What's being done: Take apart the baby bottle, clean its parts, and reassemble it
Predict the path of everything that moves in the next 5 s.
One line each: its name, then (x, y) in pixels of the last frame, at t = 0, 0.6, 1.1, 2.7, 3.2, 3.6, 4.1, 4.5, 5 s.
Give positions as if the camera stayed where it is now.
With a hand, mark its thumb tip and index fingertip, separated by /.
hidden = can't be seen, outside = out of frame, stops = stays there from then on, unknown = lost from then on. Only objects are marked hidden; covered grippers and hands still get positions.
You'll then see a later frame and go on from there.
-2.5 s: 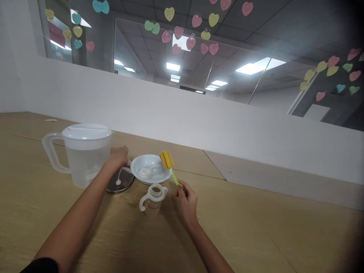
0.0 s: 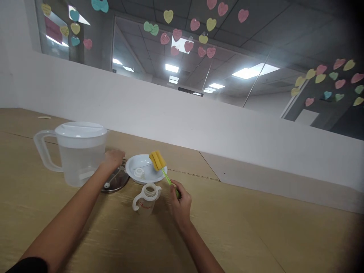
white bottle collar ring: (139, 173) (139, 173) (139, 173) (140, 172) (151, 158) (149, 153) (151, 156) (132, 154) (119, 176)
left hand: (120, 162)/(124, 159) (139, 169)/(145, 167) (151, 156)/(151, 157) (141, 173)/(138, 172) (151, 160)/(152, 155) (148, 156)/(152, 147) (151, 162)/(160, 144) (130, 158)/(133, 152) (121, 177)/(125, 172)

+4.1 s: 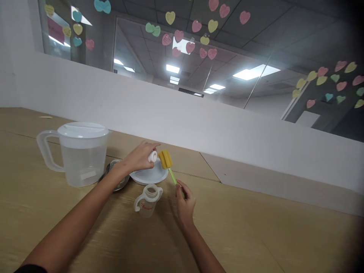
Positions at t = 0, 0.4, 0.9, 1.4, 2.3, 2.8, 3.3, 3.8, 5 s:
yellow sponge brush with green handle: (169, 167) (167, 171) (166, 169) (169, 169) (159, 168) (155, 174) (157, 177) (167, 171) (171, 175)
clear baby bottle with white handles: (148, 200) (148, 200) (148, 200) (148, 201) (145, 153) (149, 155) (154, 164) (146, 151) hidden
white bottle collar ring: (153, 157) (133, 154) (121, 176) stops
left hand: (152, 163)/(162, 145) (131, 159)/(134, 153) (122, 178)/(126, 172) (155, 197)/(154, 178) (144, 159)/(149, 150) (151, 157)/(155, 157) (150, 165)/(158, 163) (146, 151)/(153, 149) unknown
right hand: (177, 185)/(174, 181) (176, 186)/(172, 183) (176, 186)/(172, 183) (177, 185)/(174, 182) (174, 190)/(171, 182) (169, 188)/(164, 182) (167, 193)/(163, 191) (187, 184)/(188, 189) (180, 186)/(182, 185)

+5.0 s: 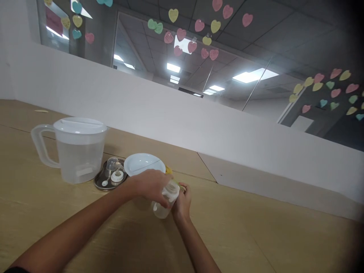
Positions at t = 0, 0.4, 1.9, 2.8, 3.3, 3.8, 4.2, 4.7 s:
yellow sponge brush with green handle: (170, 174) (166, 180) (156, 185) stops
clear nipple with weighted straw: (108, 178) (108, 178) (110, 175) (146, 151) stops
thin wire straw brush: (145, 166) (145, 166) (146, 161) (164, 139) (160, 142) (163, 140) (160, 143) (150, 150)
right hand: (177, 185)/(179, 184) (169, 194)/(168, 192) (151, 161)/(149, 165) (158, 146)/(154, 146) (156, 148)/(152, 148) (157, 147)/(153, 146) (156, 148)/(151, 148) (154, 145)/(152, 143)

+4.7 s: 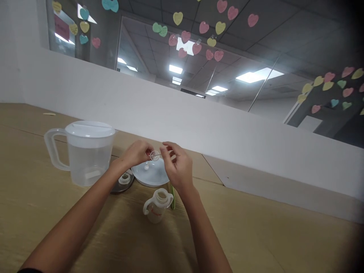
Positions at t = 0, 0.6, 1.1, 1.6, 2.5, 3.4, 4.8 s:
clear nipple with weighted straw: (154, 156) (153, 157) (154, 159) (156, 159) (163, 156) (149, 177) hidden
thin wire straw brush: (163, 155) (163, 157) (159, 159) (162, 157) (171, 152) (179, 156) (152, 174)
left hand: (152, 157)/(151, 158) (149, 156)/(151, 158) (152, 158)/(152, 162) (158, 162)/(157, 161) (162, 158)/(161, 160) (147, 177)/(148, 176) (132, 177)/(134, 172)
right hand: (164, 149)/(162, 147) (170, 147)/(165, 159) (159, 152)/(158, 160) (160, 154)/(158, 155) (175, 146)/(175, 153) (184, 146)/(185, 151) (161, 187)/(166, 178)

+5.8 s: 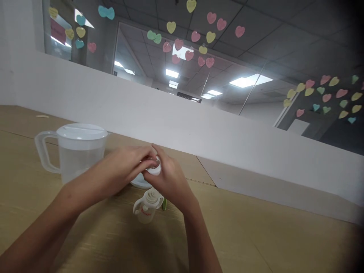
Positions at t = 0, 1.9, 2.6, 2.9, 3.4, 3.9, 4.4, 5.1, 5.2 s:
clear baby bottle with white handles: (148, 206) (146, 207) (146, 202) (143, 199) (144, 198) (147, 197) (146, 200) (142, 197) (142, 197)
clear nipple with weighted straw: (155, 163) (153, 190) (152, 185) (150, 182) (149, 183) (150, 182) (150, 185) stops
white bottle collar ring: (154, 168) (152, 194) (150, 190) (148, 187) (149, 187) (149, 187) (149, 189) stops
left hand: (154, 161)/(152, 167) (151, 218)/(142, 183) (150, 208)/(147, 182) (146, 203)/(144, 184) (144, 201)/(145, 184) (143, 201)/(142, 186) (149, 206)/(147, 185) (146, 204)/(142, 179) (145, 204)/(141, 178)
right hand: (144, 171)/(150, 143) (155, 195)/(155, 186) (159, 196)/(158, 190) (148, 205)/(145, 203) (137, 214)/(132, 204) (141, 213)/(134, 202) (150, 196)/(158, 182) (146, 196)/(152, 183) (149, 196)/(151, 185)

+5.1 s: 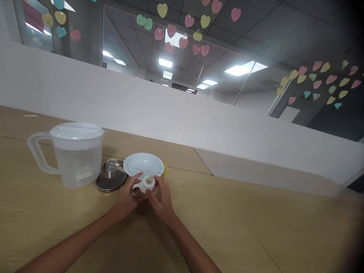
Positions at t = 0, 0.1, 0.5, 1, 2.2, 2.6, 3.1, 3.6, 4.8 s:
clear baby bottle with white handles: (144, 191) (144, 191) (143, 194) (144, 193) (146, 197) (146, 198) (144, 198) stops
clear dome bottle cap: (111, 166) (111, 166) (111, 166) (111, 166) (111, 166) (111, 166) (111, 166) (114, 166) (147, 188)
left hand: (148, 197)/(142, 174) (147, 197)/(142, 173) (146, 202)/(148, 181) (147, 202)/(143, 173) (122, 170)/(123, 165) (126, 178)/(120, 167) (123, 180)/(121, 172) (123, 180)/(121, 169) (145, 191)/(148, 180)

